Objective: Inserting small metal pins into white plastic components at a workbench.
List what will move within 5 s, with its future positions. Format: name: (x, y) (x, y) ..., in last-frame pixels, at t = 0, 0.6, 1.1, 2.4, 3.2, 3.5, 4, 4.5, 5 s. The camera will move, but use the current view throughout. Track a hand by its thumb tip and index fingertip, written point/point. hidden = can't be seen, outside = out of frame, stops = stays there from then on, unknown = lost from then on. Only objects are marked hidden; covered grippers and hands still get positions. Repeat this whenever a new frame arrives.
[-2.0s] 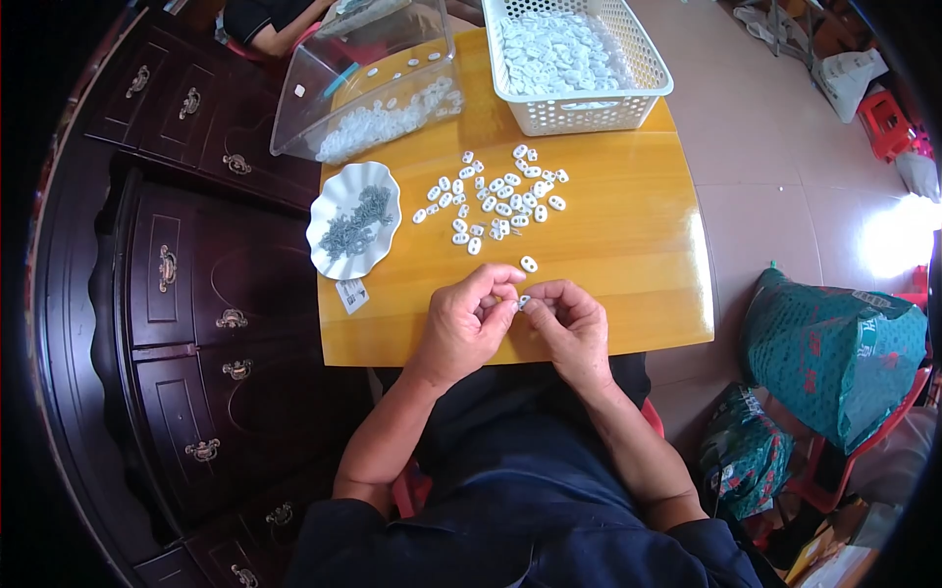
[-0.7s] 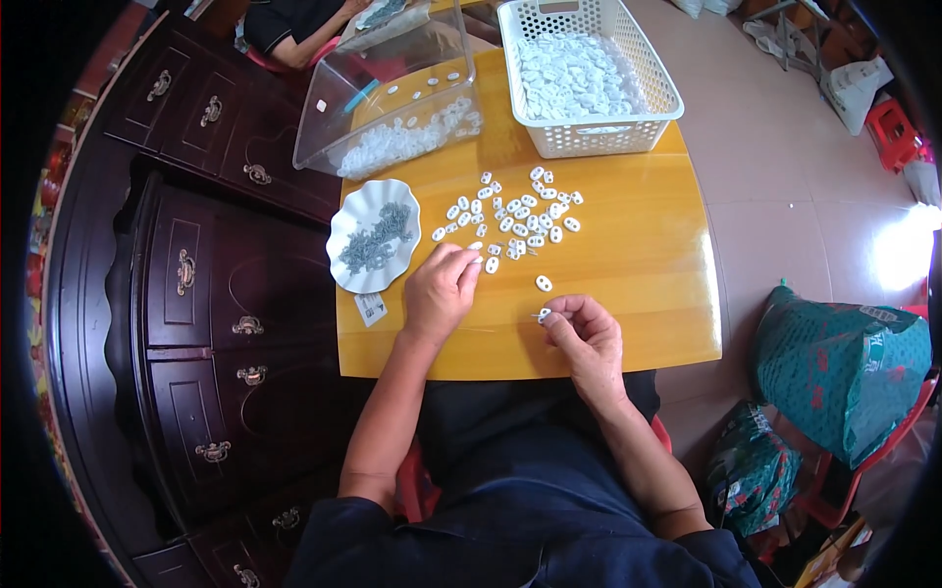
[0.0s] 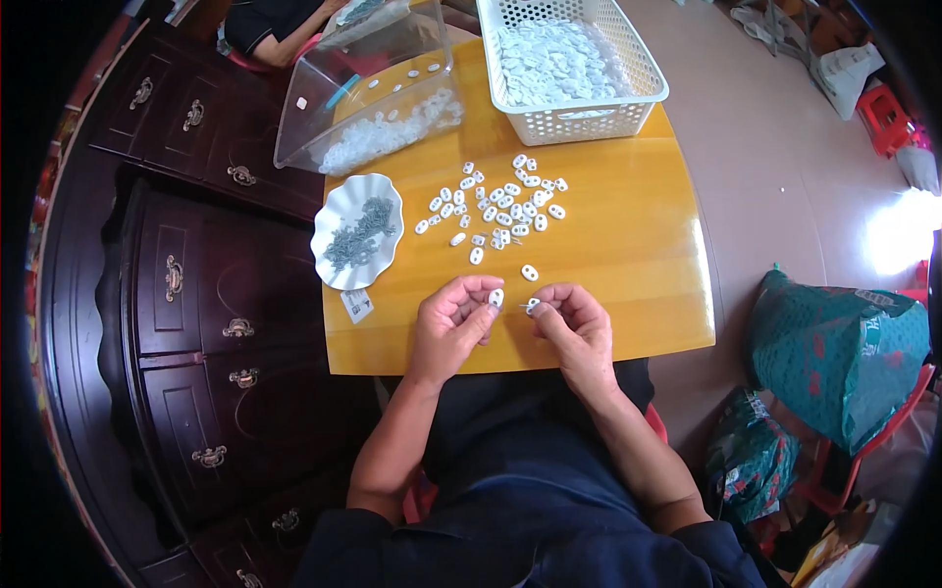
white oval two-hole plastic shell: (496, 297) (494, 307) (503, 306) (513, 306) (520, 310) stops
left hand: (493, 303)/(497, 284) (499, 313)/(500, 297) (501, 307)/(501, 300) (511, 319)/(513, 292) (524, 331)/(531, 296) (530, 318)/(531, 287) (527, 323)/(533, 296) (529, 317)/(534, 296) (530, 314)/(535, 293)

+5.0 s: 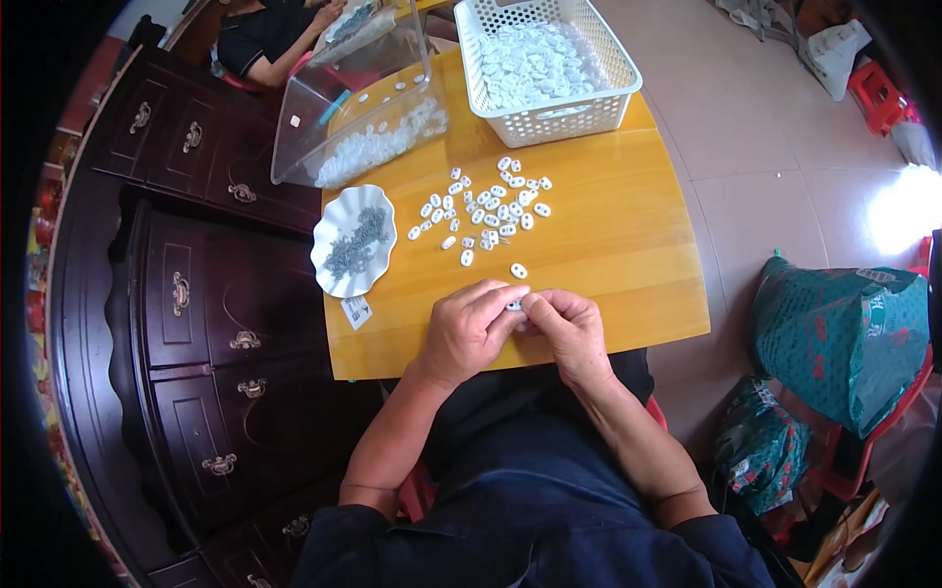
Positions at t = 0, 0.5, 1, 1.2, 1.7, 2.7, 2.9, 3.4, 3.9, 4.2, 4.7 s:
small white plastic insert: (515, 307) (517, 302) (484, 214) hidden hidden hidden hidden hidden hidden hidden hidden
white oval two-hole plastic shell: (515, 306) (516, 301) (484, 214) hidden hidden hidden hidden hidden hidden hidden hidden
left hand: (520, 311)/(523, 290) (518, 305)/(520, 290) (485, 219)/(491, 200) (469, 115)/(475, 83) (502, 244)/(501, 243) (454, 240)/(450, 238) (421, 249)/(420, 238) (423, 234)/(424, 224) (430, 235)/(430, 229) (428, 232)/(429, 230) (489, 317)/(499, 309)

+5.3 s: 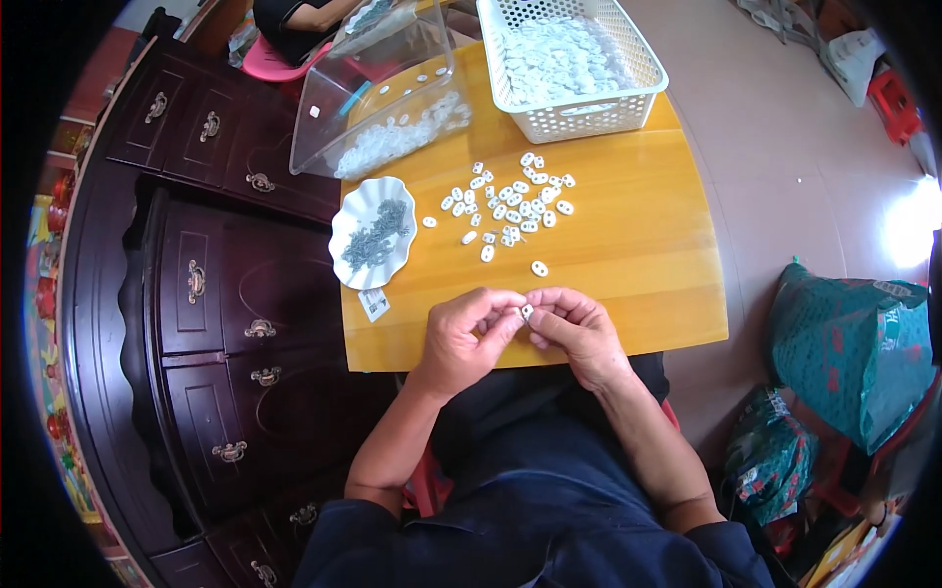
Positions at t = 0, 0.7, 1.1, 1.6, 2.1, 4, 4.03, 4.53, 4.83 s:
small white plastic insert: (527, 312) (533, 308) (530, 309) (529, 309) (529, 311) (547, 295) stops
white oval two-hole plastic shell: (539, 269) (539, 269) (539, 269) (539, 269) (539, 269) (516, 287) (517, 287) (527, 288) (528, 287)
left hand: (516, 316)/(519, 306) (520, 304)/(523, 300) (518, 303)/(521, 302) (517, 304)/(518, 305) (518, 306)/(517, 308) (519, 297)/(524, 276) stops
right hand: (532, 311)/(530, 304) (534, 312)/(534, 305) (530, 313)/(532, 306) (532, 313)/(533, 306) (532, 315)/(534, 308) (553, 299)/(552, 290) stops

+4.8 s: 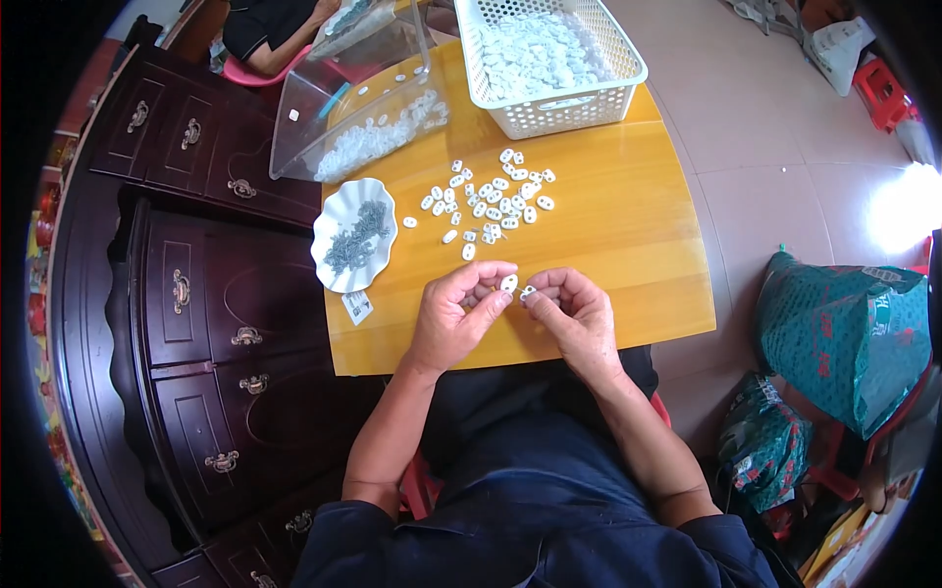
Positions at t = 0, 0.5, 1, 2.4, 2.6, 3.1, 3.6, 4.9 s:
small white plastic insert: (528, 293) (526, 294) (530, 291) (523, 300) (523, 300) (519, 299) (533, 290) (513, 308)
white oval two-hole plastic shell: (509, 284) (508, 285) (508, 278) (519, 293) (519, 293) (515, 287) (497, 274) (511, 306)
left hand: (506, 294)/(511, 271) (505, 296)/(509, 271) (506, 289)/(510, 265) (515, 298)/(527, 281) (512, 299)/(524, 282) (508, 294)/(516, 275) (491, 278)/(502, 258) (496, 298)/(515, 298)

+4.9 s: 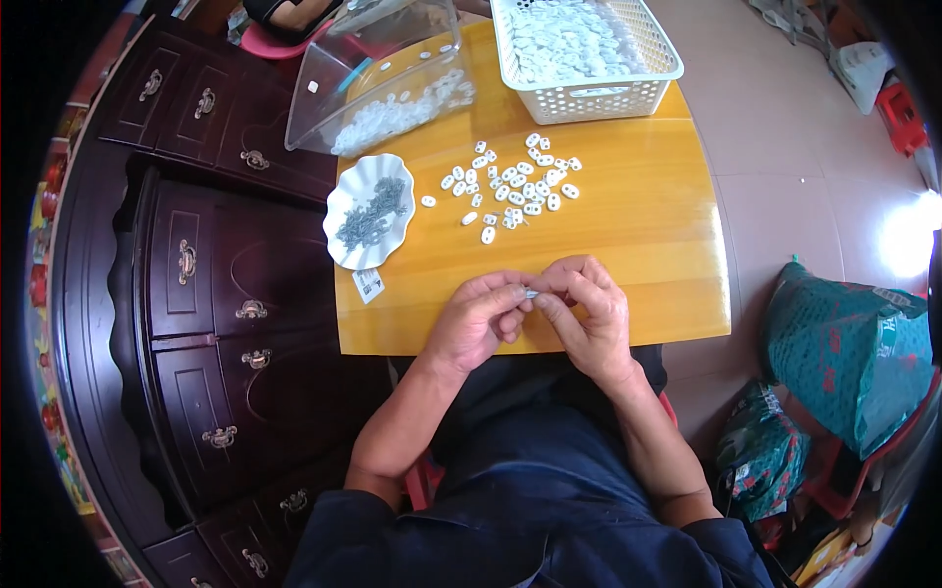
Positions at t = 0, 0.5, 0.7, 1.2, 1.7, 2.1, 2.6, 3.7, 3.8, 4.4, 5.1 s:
small white plastic insert: (531, 295) (572, 266) (567, 268) (559, 269) (557, 271) (564, 268) (561, 274) hidden hidden hidden hidden
white oval two-hole plastic shell: (530, 294) (572, 264) (567, 267) (559, 268) (558, 270) (564, 267) (561, 271) (554, 271) (553, 271) (554, 276) (566, 278)
thin wooden toothpick: hidden (473, 304) (474, 305) (473, 302) (521, 290) (519, 295) (534, 285) (523, 273) (524, 273) (530, 269) hidden
left hand: (514, 285)/(533, 285) (465, 301)/(462, 282) (466, 305)/(461, 302) (461, 302)/(455, 301) (512, 317)/(530, 290) (516, 309)/(524, 286) (540, 287)/(547, 272) (531, 272)/(536, 267) (533, 271)/(538, 265) (543, 269)/(544, 265) (558, 259)/(553, 267)
right hand: (545, 296)/(540, 283) (583, 266)/(578, 259) (578, 268)/(574, 262) (570, 275)/(568, 263) (575, 269)/(572, 263) (578, 269)/(568, 256) (578, 274)/(564, 269) stops

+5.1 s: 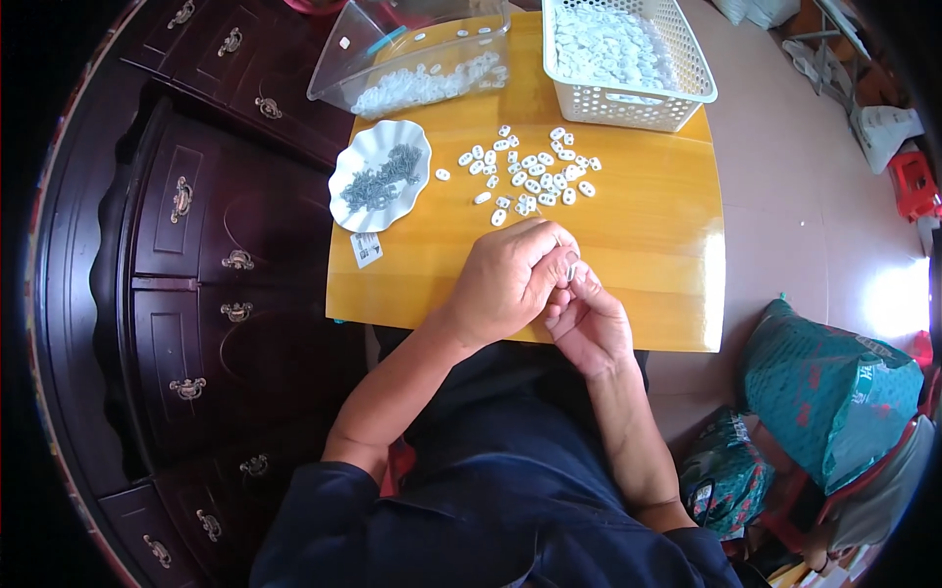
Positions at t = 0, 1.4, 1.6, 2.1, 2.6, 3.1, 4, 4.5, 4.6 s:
white oval two-hole plastic shell: (571, 272) (563, 261) (557, 260) (552, 261) (549, 261) (551, 261) stops
left hand: (572, 250)/(564, 257) (560, 246)/(559, 245) (556, 243)/(553, 248) (544, 239)/(546, 244) (539, 238)/(541, 250) (542, 241)/(544, 252) stops
right hand: (579, 274)/(567, 266) (576, 267)/(567, 255) (570, 269)/(562, 254) (562, 269)/(557, 256) (557, 268)/(552, 257) (560, 270)/(555, 256) (565, 270)/(559, 257) stops

